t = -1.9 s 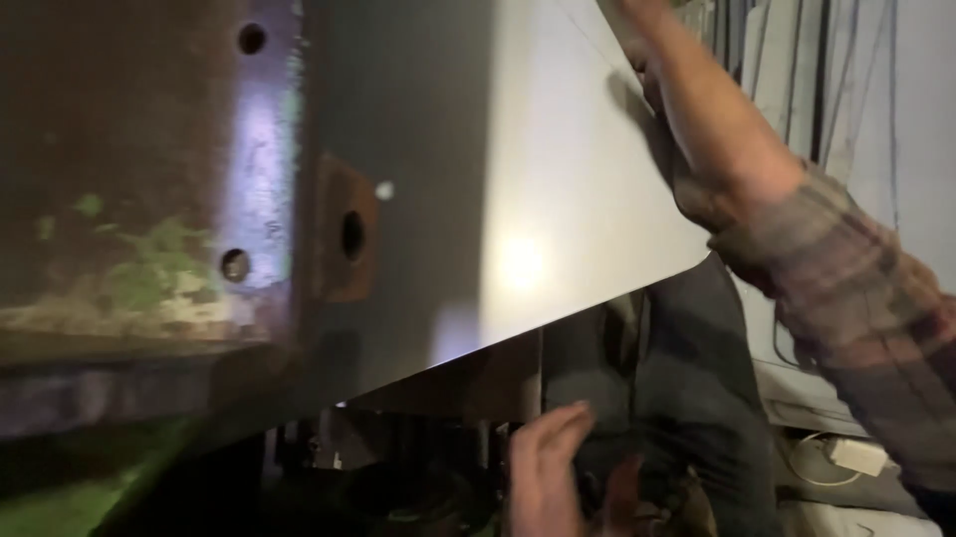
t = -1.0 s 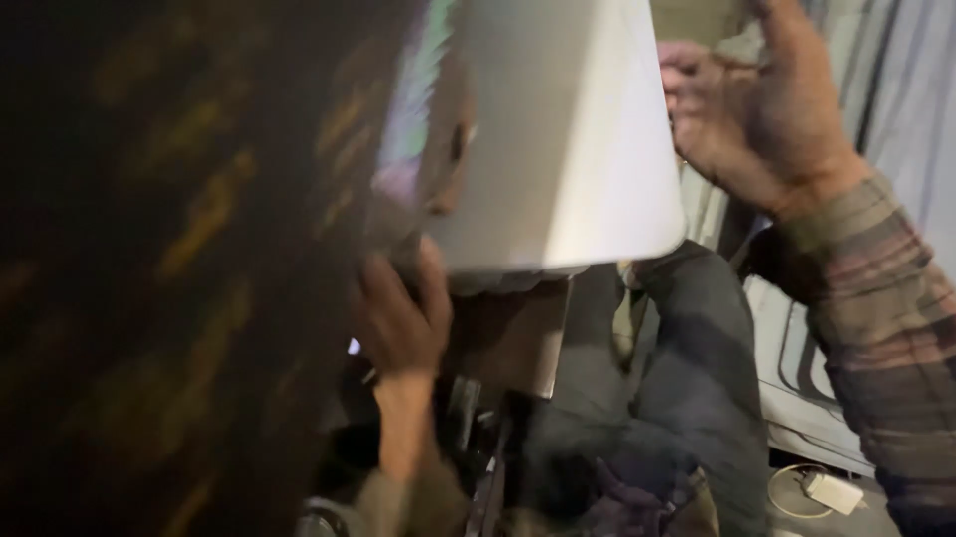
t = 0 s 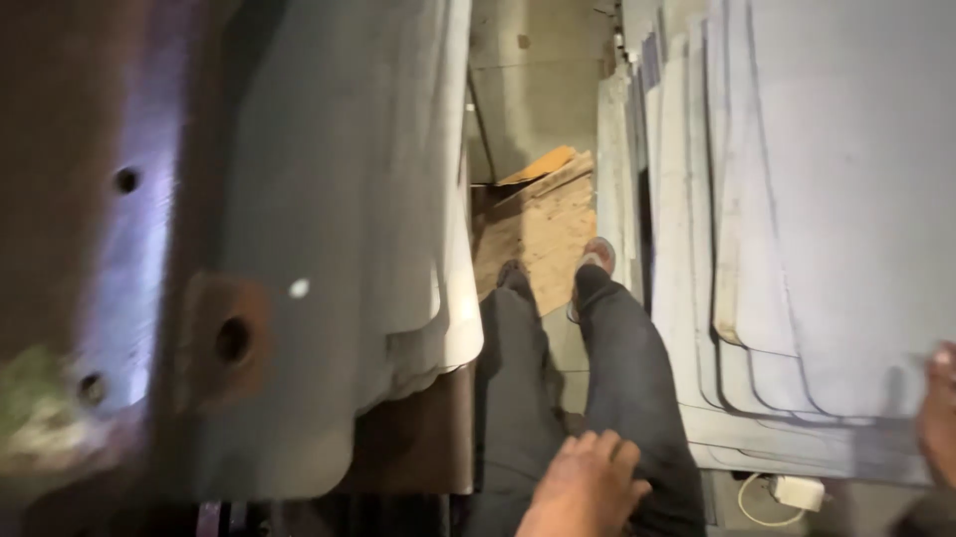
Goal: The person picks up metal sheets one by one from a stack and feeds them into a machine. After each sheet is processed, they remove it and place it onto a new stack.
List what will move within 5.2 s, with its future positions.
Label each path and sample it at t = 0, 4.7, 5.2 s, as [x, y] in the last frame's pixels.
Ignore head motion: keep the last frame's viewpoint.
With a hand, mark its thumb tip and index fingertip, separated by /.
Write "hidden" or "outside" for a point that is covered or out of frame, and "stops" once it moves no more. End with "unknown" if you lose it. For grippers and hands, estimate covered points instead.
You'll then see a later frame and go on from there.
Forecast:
grey metal sheet with rounded corners: [866, 194] [410, 195] [368, 183]
left hand: [645, 493]/[628, 464] [379, 500]/[401, 496] unknown
right hand: [908, 347]/[906, 341] [483, 107]/[470, 111] [390, 149]/[362, 210]

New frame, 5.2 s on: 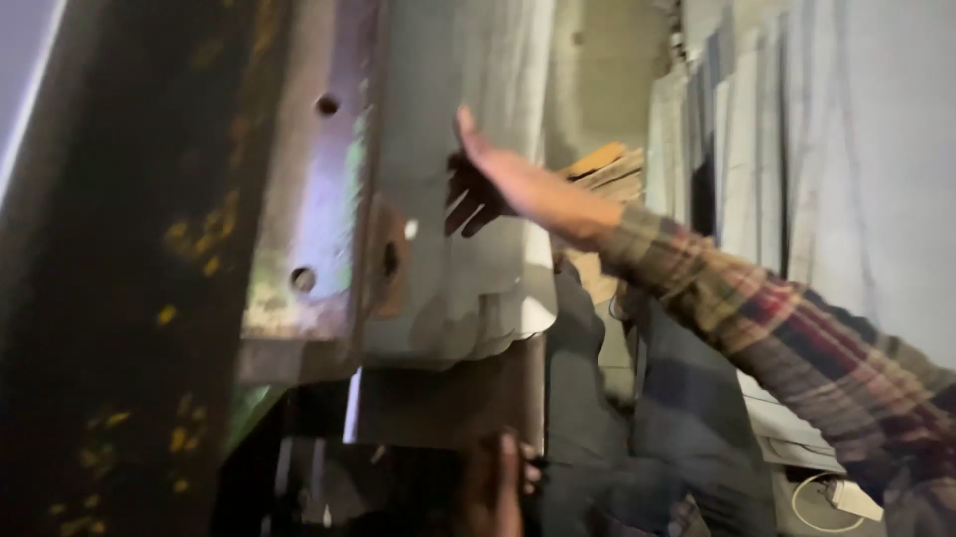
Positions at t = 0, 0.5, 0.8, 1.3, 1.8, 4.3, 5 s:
grey metal sheet with rounded corners: [418, 172] [344, 156] [344, 156] [344, 156] [344, 156] hidden hidden
grey metal sheet with rounded corners: [904, 164] [904, 164] [904, 164] outside outside [565, 237] [460, 175]
right hand: [473, 120]/[434, 182] [804, 232]/[822, 211] [843, 273]/[868, 245] [782, 176]/[820, 164] [810, 266]/[796, 258] [783, 108]/[750, 134] [570, 70]/[541, 53]

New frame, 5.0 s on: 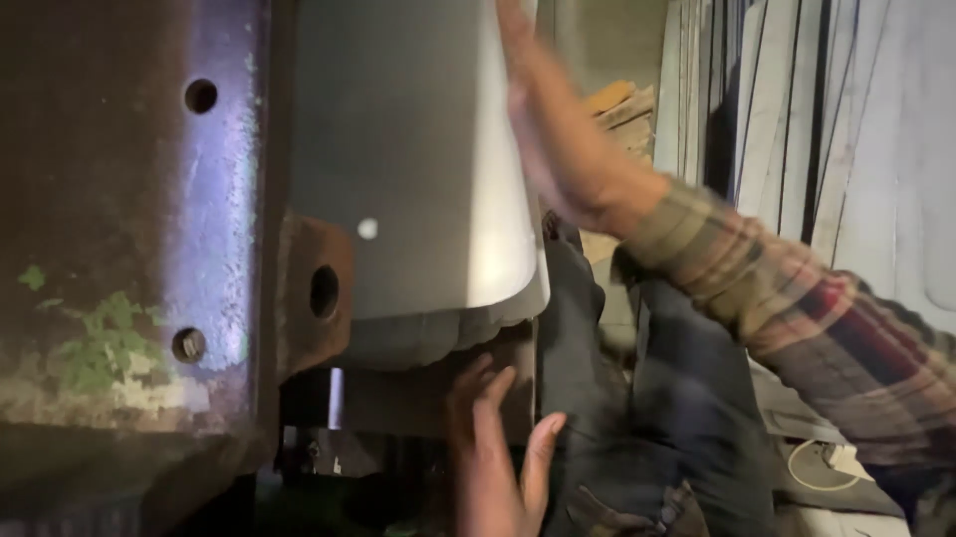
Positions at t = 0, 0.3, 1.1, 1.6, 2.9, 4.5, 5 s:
grey metal sheet with rounded corners: [411, 157] [353, 160] [412, 109] [412, 109] [412, 109] [412, 109] hidden
grey metal sheet with rounded corners: [923, 149] [923, 149] [923, 149] outside [882, 171] [650, 283] [457, 264]
left hand: [555, 411]/[503, 372] [587, 412]/[546, 370] [658, 419]/[627, 397] [692, 386]/[660, 362] [665, 241]/[641, 249] [403, 452]/[407, 449] unknown
right hand: [530, 23]/outside [446, 94]/[421, 72] [861, 259]/[873, 222] [846, 236]/[854, 202] outside [924, 340]/[896, 356] [694, 125]/[691, 159]

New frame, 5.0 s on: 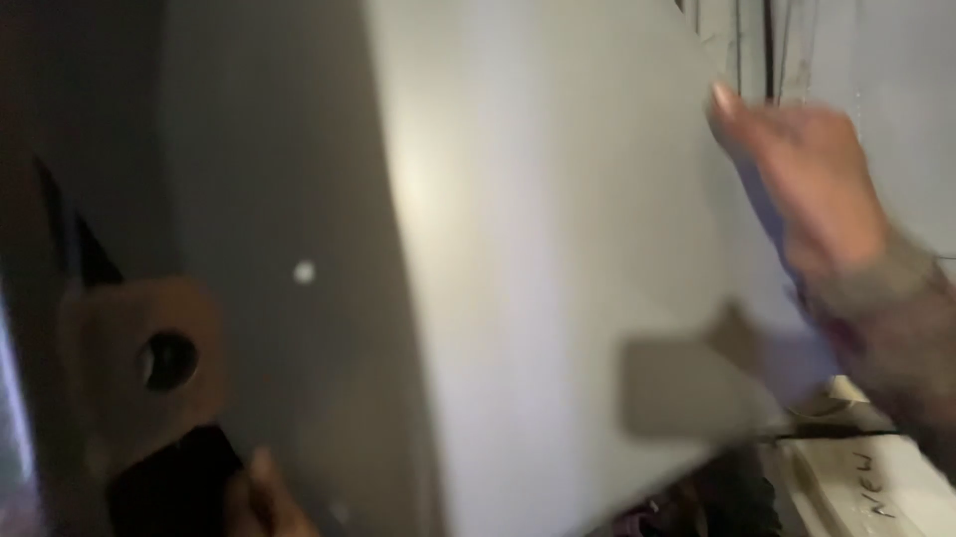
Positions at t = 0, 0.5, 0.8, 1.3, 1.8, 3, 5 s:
grey metal sheet with rounded corners: [471, 254] [402, 191] [363, 155] [316, 117] [316, 117] [316, 117] hidden
grey metal sheet with rounded corners: [896, 90] [896, 90] [896, 90] [896, 90] [896, 90] outside [518, 205]

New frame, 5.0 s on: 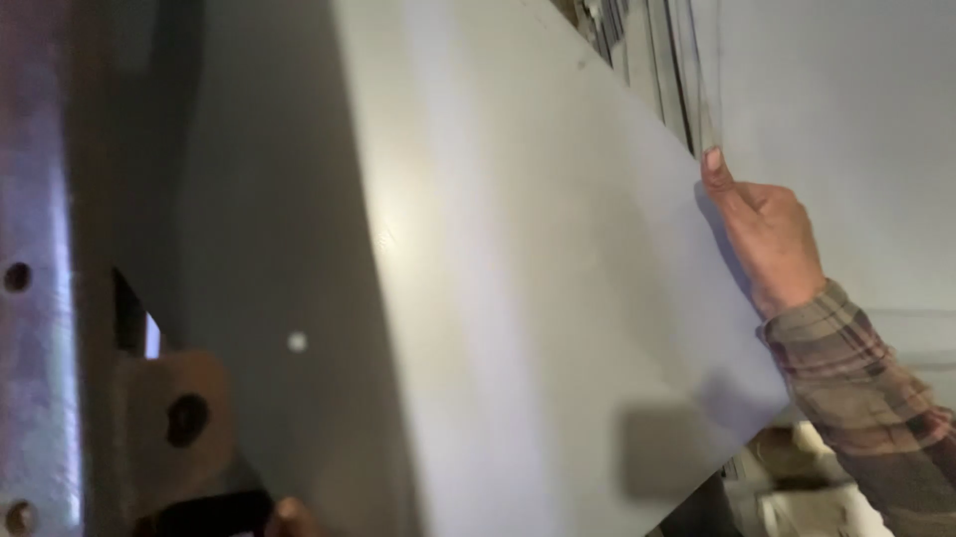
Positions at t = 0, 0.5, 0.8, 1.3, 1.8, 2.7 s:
grey metal sheet with rounded corners: [448, 268] [396, 201] [322, 203] [287, 170] stops
grey metal sheet with rounded corners: [851, 134] [851, 134] [851, 134] [851, 134] [851, 134] [862, 118]
right hand: [708, 157]/[747, 229] [475, 67]/[497, 66] [321, 91]/[302, 78] [542, 150]/[528, 174] [777, 240]/[783, 204] [675, 258]/[705, 221]

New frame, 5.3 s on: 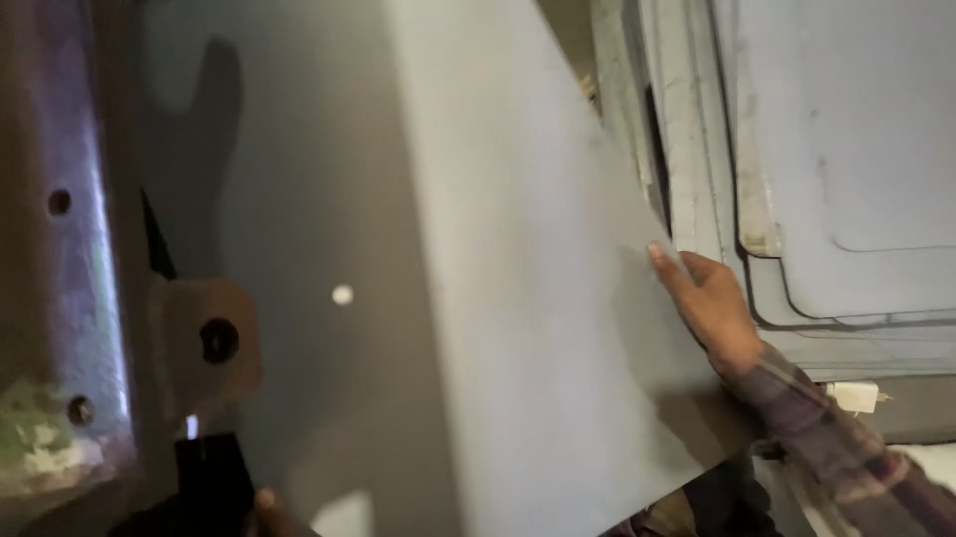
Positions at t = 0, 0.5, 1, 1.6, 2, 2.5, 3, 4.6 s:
grey metal sheet with rounded corners: [441, 276] [414, 285] [408, 236] [283, 226] [249, 183] stops
grey metal sheet with rounded corners: [889, 119] [889, 119] [889, 119] [889, 119] [889, 119] [889, 119] outside [628, 198]
right hand: [654, 254]/[669, 272] [625, 197]/[618, 223] [477, 75]/[476, 90] [247, 204]/[245, 179] [690, 198]/[684, 179] [831, 176]/[839, 135] [702, 162]/[754, 114] [912, 266]/[870, 299]

